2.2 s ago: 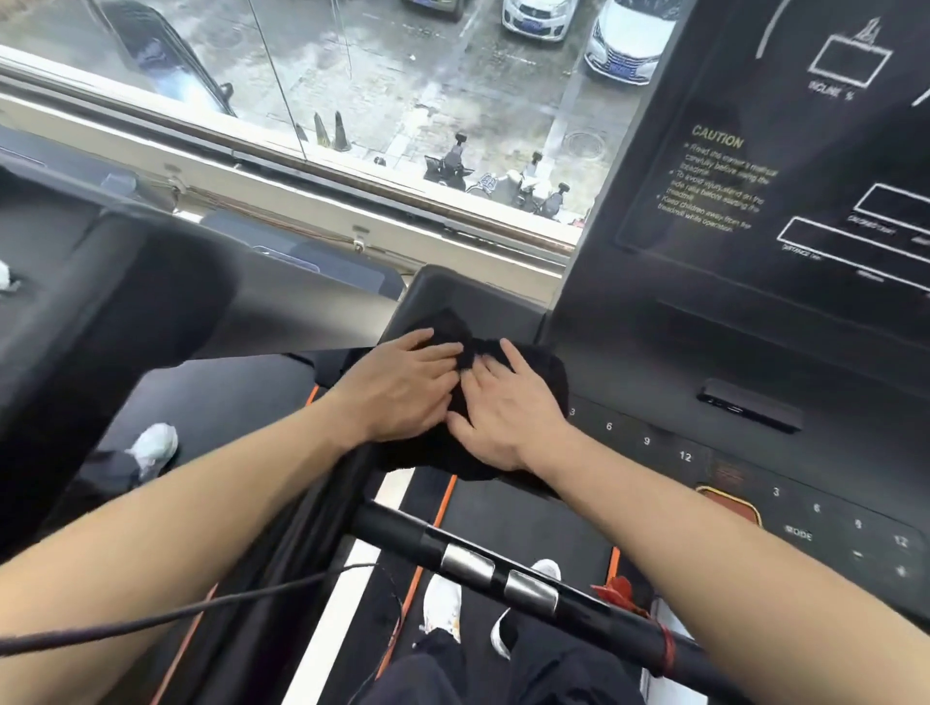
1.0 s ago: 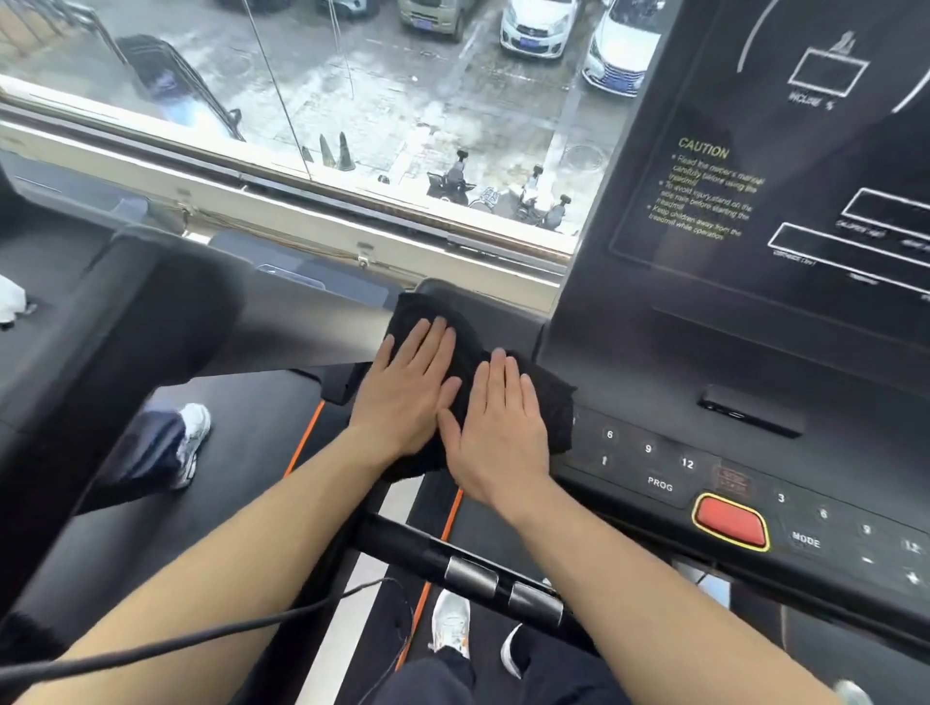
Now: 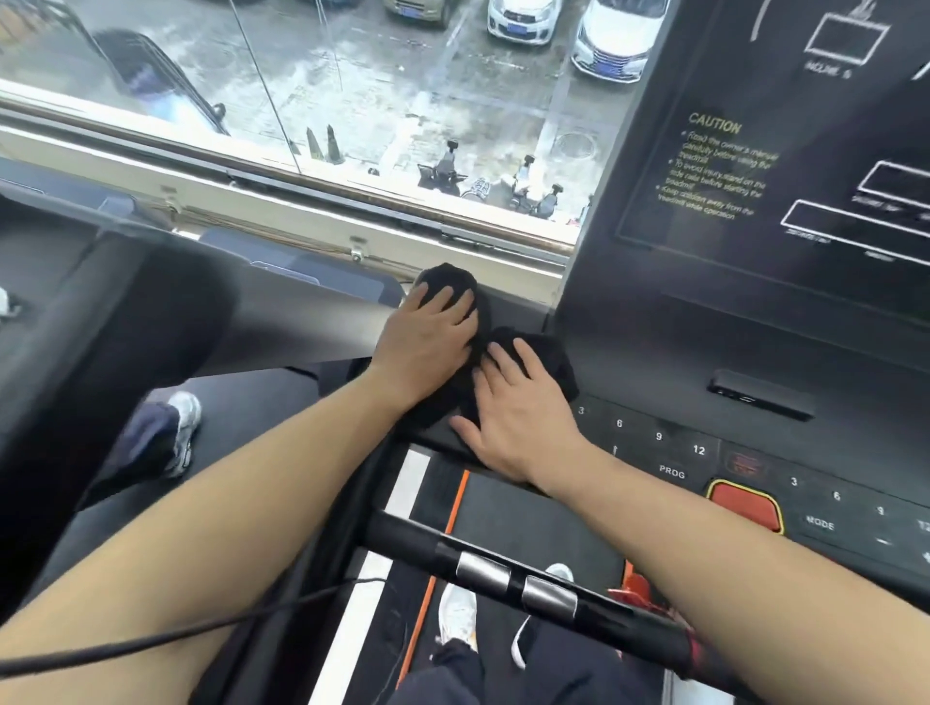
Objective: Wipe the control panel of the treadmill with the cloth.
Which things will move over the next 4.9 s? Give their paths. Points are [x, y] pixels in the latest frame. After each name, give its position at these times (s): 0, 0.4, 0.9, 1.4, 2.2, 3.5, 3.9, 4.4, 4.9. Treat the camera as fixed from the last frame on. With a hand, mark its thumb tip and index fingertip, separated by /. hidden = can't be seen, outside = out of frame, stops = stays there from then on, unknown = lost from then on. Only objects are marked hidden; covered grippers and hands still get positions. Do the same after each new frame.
black cloth: [477, 356] [503, 394] [608, 427] [577, 418] [577, 430] [690, 458] [907, 532] [849, 441] [568, 399]
left hand: [460, 339]/[466, 306] [475, 377]/[484, 370] [582, 390]/[567, 347] [571, 414]/[555, 359] [572, 430]/[563, 370] [681, 464]/[673, 407] [892, 539]/[893, 474] [815, 428]/[866, 392] [544, 410]/[539, 367]
right hand: [453, 414]/[485, 365] [498, 434]/[492, 426] [668, 418]/[676, 386] [582, 419]/[589, 367] [579, 443]/[590, 390] [703, 474]/[705, 426] [922, 543]/[920, 488] [851, 465]/[877, 404] [579, 421]/[574, 350]

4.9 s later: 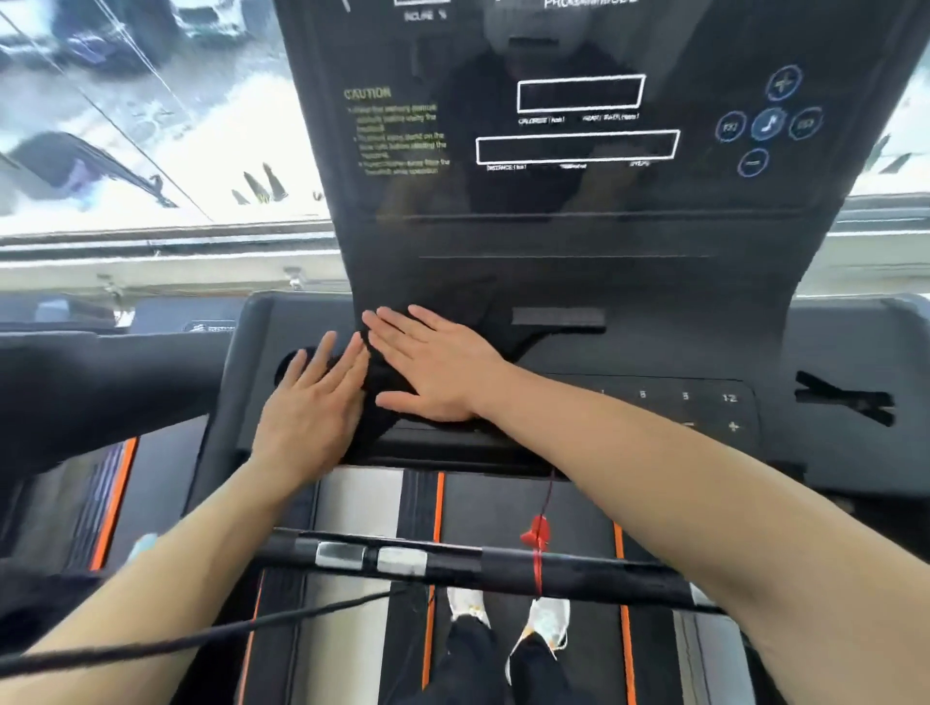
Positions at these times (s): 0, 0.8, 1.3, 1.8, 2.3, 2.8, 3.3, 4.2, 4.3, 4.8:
black cloth: [381, 378] [717, 391] [721, 379] [854, 456] [872, 356] [882, 419] [881, 355] outside outside outside
left hand: [357, 395]/[356, 355] [702, 392]/[715, 339] [715, 372]/[736, 314] [840, 456]/[845, 403] [884, 328]/[869, 282] [883, 404]/[876, 341] [890, 325]/[891, 281] outside [927, 592]/outside outside/[893, 522]
right hand: [380, 397]/[377, 331] [720, 409]/[740, 350] [730, 379]/[760, 325] [875, 499]/[903, 452] [904, 362]/[914, 302] [906, 450]/[902, 392] [899, 360]/[910, 305] outside outside outside

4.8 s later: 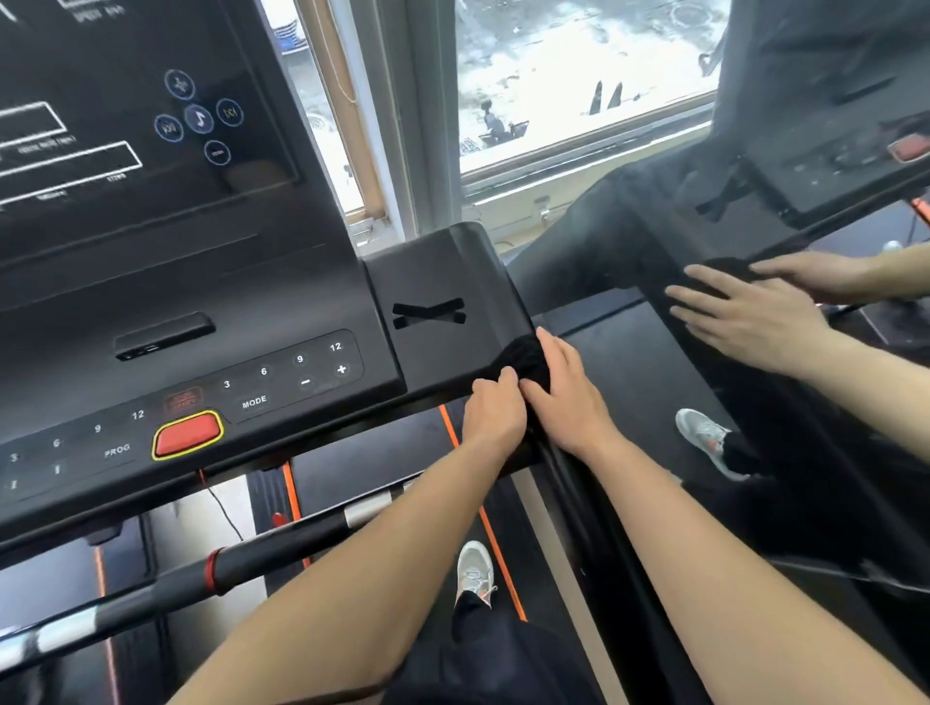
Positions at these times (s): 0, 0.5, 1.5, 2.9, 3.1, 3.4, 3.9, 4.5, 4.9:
black cloth: [523, 363] [535, 376] [556, 426] [611, 570] [576, 466] [613, 557] [599, 538] outside outside
left hand: [502, 374]/[498, 393] [523, 386]/[515, 404] [538, 461]/[533, 431] [625, 578]/[564, 545] [557, 470]/[540, 461] [610, 569]/[559, 542] [594, 546]/[567, 537] outside outside
right hand: [526, 378]/[541, 329] [553, 353]/[536, 365] [564, 434]/[575, 378] [625, 566]/[626, 549] [571, 472]/[588, 459] [632, 578]/[633, 546] [617, 549]/[626, 526] outside outside

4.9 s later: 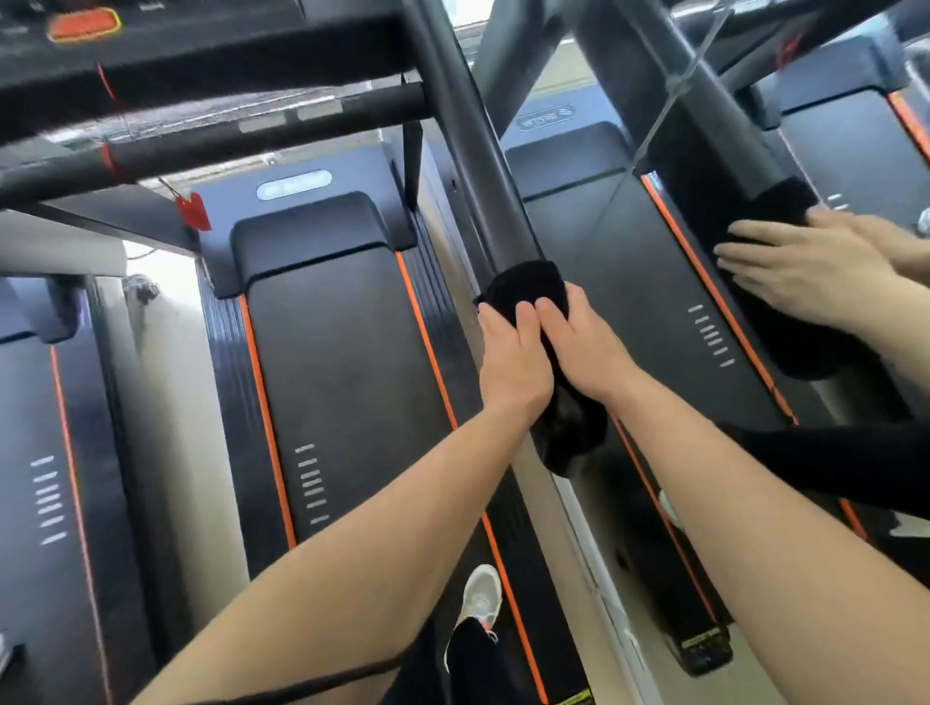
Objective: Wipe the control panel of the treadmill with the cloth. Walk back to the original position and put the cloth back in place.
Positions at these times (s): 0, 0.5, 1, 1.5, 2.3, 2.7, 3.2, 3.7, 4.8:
black cloth: [526, 292] [572, 433] [580, 402] [562, 299] [528, 336] [536, 340] [562, 487] [420, 635] outside
left hand: [523, 302]/[485, 299] [576, 445]/[519, 391] [593, 443]/[587, 395] [554, 322]/[531, 273] [513, 345]/[487, 308] [538, 361]/[501, 337] [550, 469]/[527, 462] [378, 627]/[341, 648] outside
right hand: [542, 298]/[541, 288] [598, 439]/[600, 394] [600, 421]/[584, 405] [572, 315]/[547, 304] [530, 367]/[569, 317] [561, 348]/[570, 315] [576, 499]/[600, 455] [479, 556]/[472, 579] outside

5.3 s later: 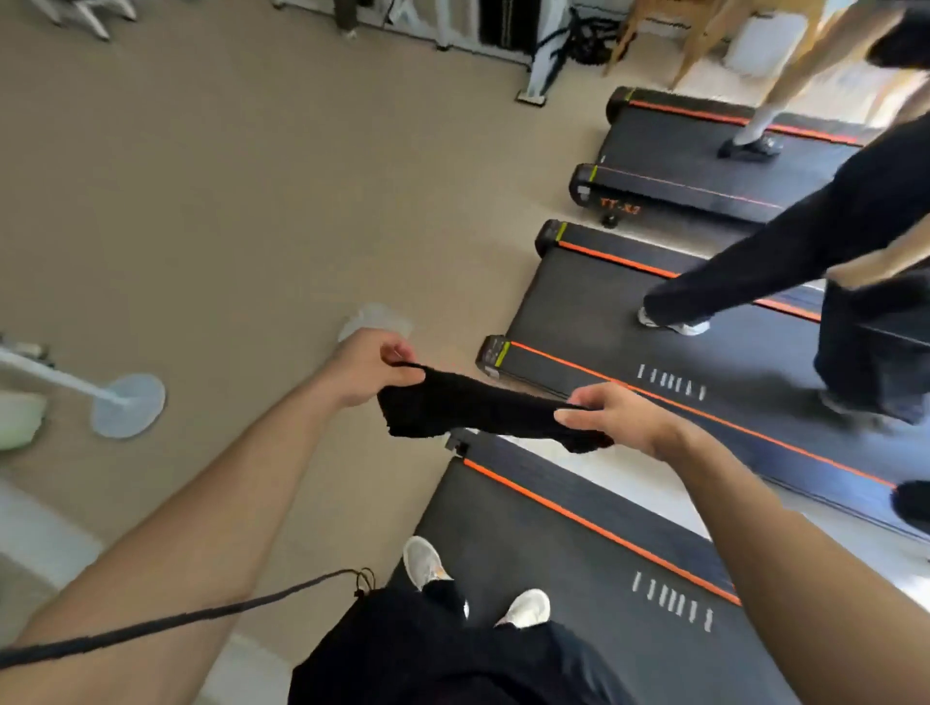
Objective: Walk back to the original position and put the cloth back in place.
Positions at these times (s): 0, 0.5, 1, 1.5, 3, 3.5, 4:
black cloth: [482, 407] [285, 363] [284, 319] [305, 289] [344, 294] [357, 298] [369, 317]
left hand: [417, 381]/[413, 371] [211, 342]/[207, 340] [269, 290]/[262, 291] [292, 274]/[292, 264] [325, 299]/[326, 296] [348, 316]/[346, 311] [351, 318]/[353, 312]
right hand: [560, 420]/[578, 432] [382, 339]/[396, 339] [259, 289]/[274, 290] [288, 279]/[296, 271] [355, 281]/[352, 280] [378, 307]/[375, 306] [389, 307]/[388, 304]

